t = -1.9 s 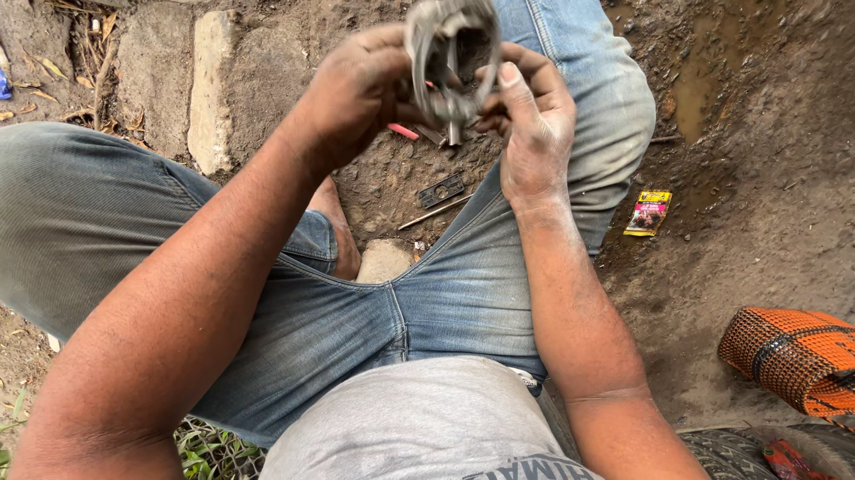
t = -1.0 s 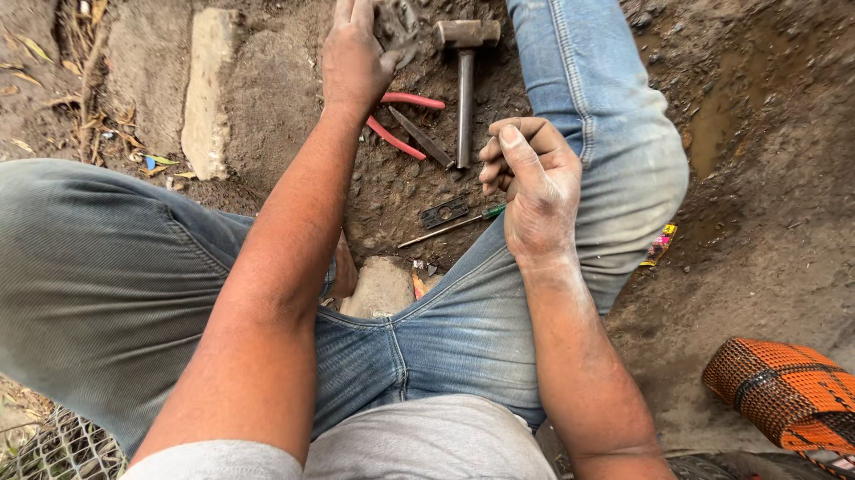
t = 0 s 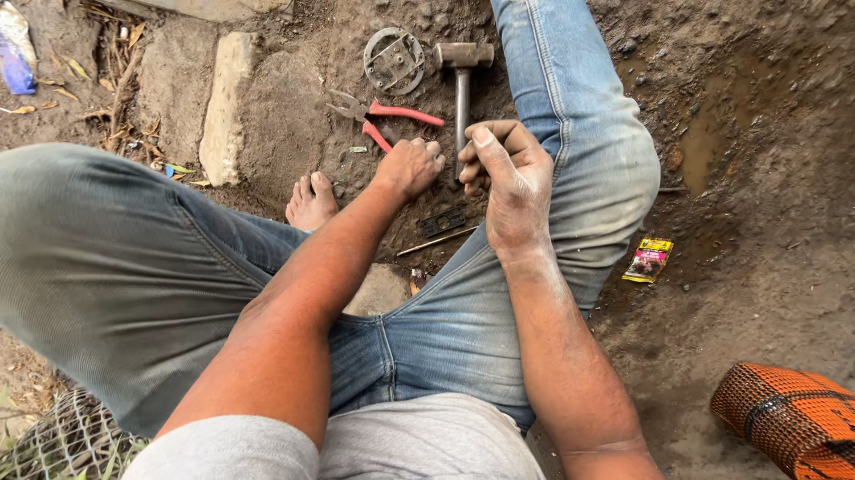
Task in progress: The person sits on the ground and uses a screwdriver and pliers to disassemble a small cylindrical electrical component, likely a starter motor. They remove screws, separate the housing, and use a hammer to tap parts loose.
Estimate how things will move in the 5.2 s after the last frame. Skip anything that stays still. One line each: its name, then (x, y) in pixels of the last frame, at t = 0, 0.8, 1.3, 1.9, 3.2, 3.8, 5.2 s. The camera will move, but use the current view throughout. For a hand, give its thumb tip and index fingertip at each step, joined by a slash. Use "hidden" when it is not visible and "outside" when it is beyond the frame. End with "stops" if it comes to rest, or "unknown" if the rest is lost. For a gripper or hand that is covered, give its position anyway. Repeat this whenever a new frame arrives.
red-handled pliers: (378, 117) (401, 137) (393, 200) (415, 226) (406, 227) stops
green-handled screwdriver: (446, 239) (446, 239) (446, 239) (446, 239) (446, 239) (441, 231) (394, 113)
left hand: (431, 168)/(432, 163) (389, 122)/(388, 121) (406, 188)/(393, 186) (446, 185)/(435, 190) (459, 241)/(454, 245) (421, 210)/(417, 218) outside/(410, 5)
right hand: (483, 132)/(474, 136) (480, 129)/(471, 135) (481, 130)/(470, 135) (515, 129)/(502, 133) (506, 136)/(495, 142) (505, 139)/(491, 145) (496, 140)/(488, 141)

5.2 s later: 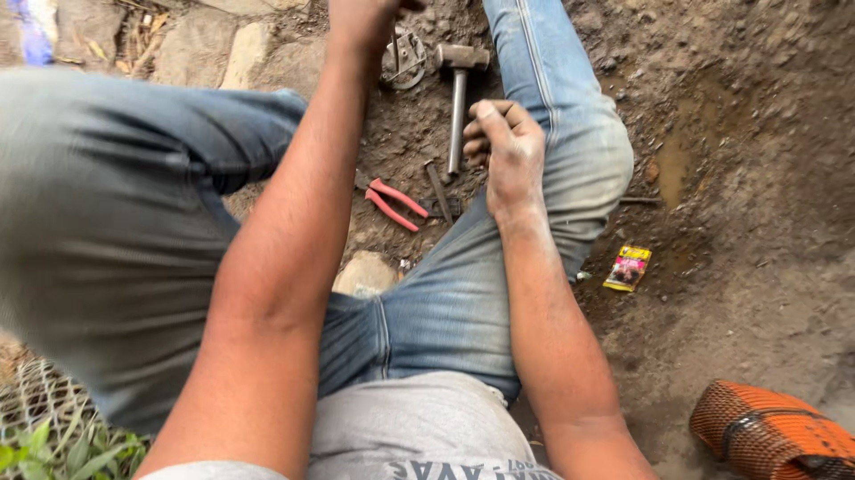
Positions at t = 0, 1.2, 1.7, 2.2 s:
green-handled screwdriver: (395, 47) (433, 94) (419, 117) (427, 114)
left hand: outside (433, 121)/(440, 117) unknown
right hand: (484, 104)/(476, 109) (463, 84)/(467, 88) (444, 82)/(451, 94) (452, 79)/(458, 92)

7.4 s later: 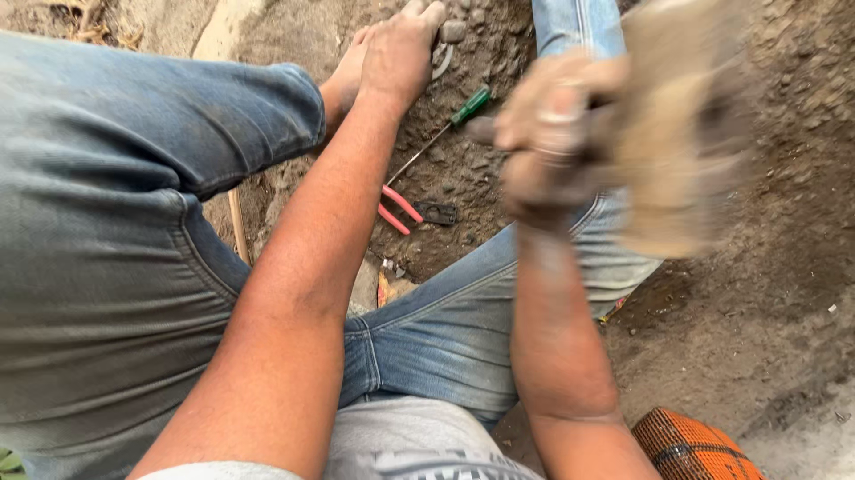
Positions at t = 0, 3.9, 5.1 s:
round metal motor housing: (440, 56) (440, 56) (469, 31)
steel-handled hammer: (621, 131) (515, 88) (458, 145)
dark metal chisel: (452, 32) (430, 76) (409, 158)
left hand: (427, 22)/outside (452, 61)/(451, 46) (438, 15)/(445, 11)
right hand: (501, 76)/(510, 96) (501, 60)/(506, 71) (498, 27)/outside

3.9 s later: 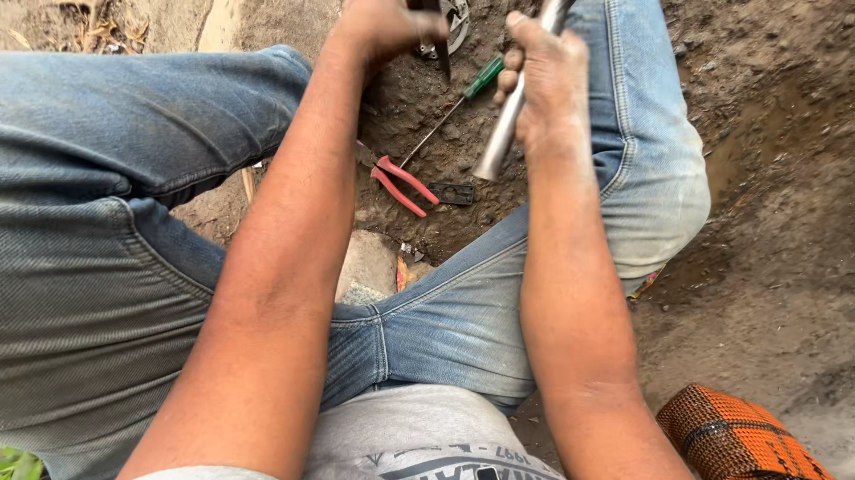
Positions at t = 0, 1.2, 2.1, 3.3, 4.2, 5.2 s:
round metal motor housing: (449, 24) outside hidden hidden hidden hidden
steel-handled hammer: (532, 53) (472, 120) (472, 120) (472, 120) (466, 114) (461, 4)
dark metal chisel: (440, 47) (421, 137) stops
small dark bearing block: hidden hidden hidden outside outside (413, 28)
left hand: (462, 27)/(460, 11) outside (400, 44)/outside outside outside (420, 16)/outside
right hand: (516, 23)/(521, 35) outside outside outside (473, 30)/(477, 40) outside/(465, 12)

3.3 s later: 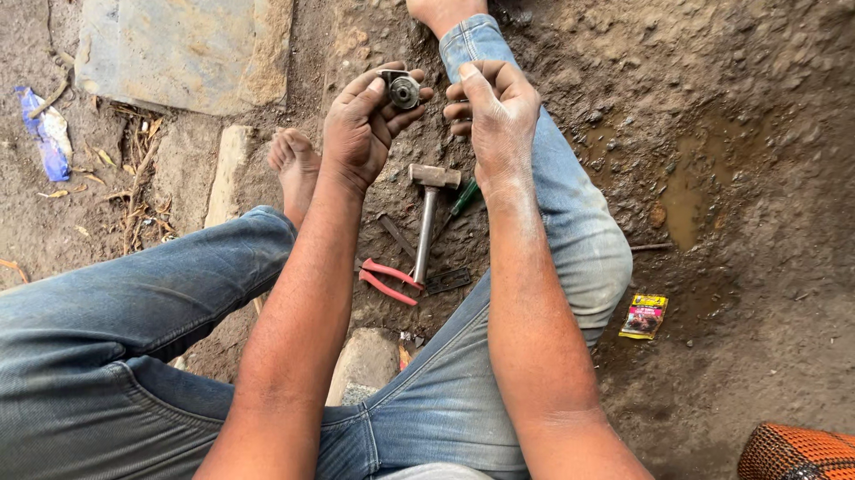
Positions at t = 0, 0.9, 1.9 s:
steel-handled hammer: (429, 211) (424, 213) (379, 147)
small dark bearing block: (402, 91) (364, 133) (370, 155)
left hand: (376, 80)/(396, 62) (369, 126)/(363, 109) (374, 145)/(368, 136)
right hand: (467, 66)/(465, 75) (418, 145)/(424, 150) (382, 137)/(395, 143)

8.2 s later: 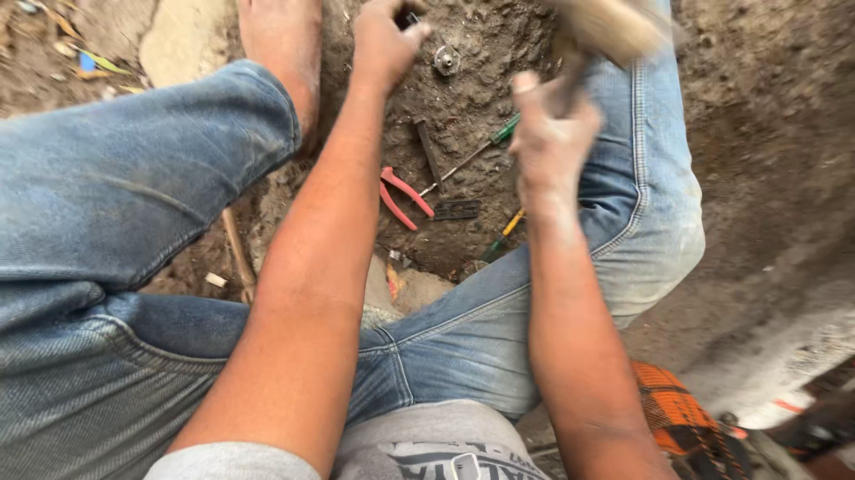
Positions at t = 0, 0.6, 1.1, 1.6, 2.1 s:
steel-handled hammer: (577, 69) (439, 35) (428, 45) (432, 32) (441, 42)
left hand: outside outside (549, 26)/(548, 19) outside (423, 46)/outside
right hand: (526, 73)/(536, 88) (413, 76)/(424, 83) (407, 69)/(412, 72) (415, 70)/(415, 69) (415, 80)/(426, 79)

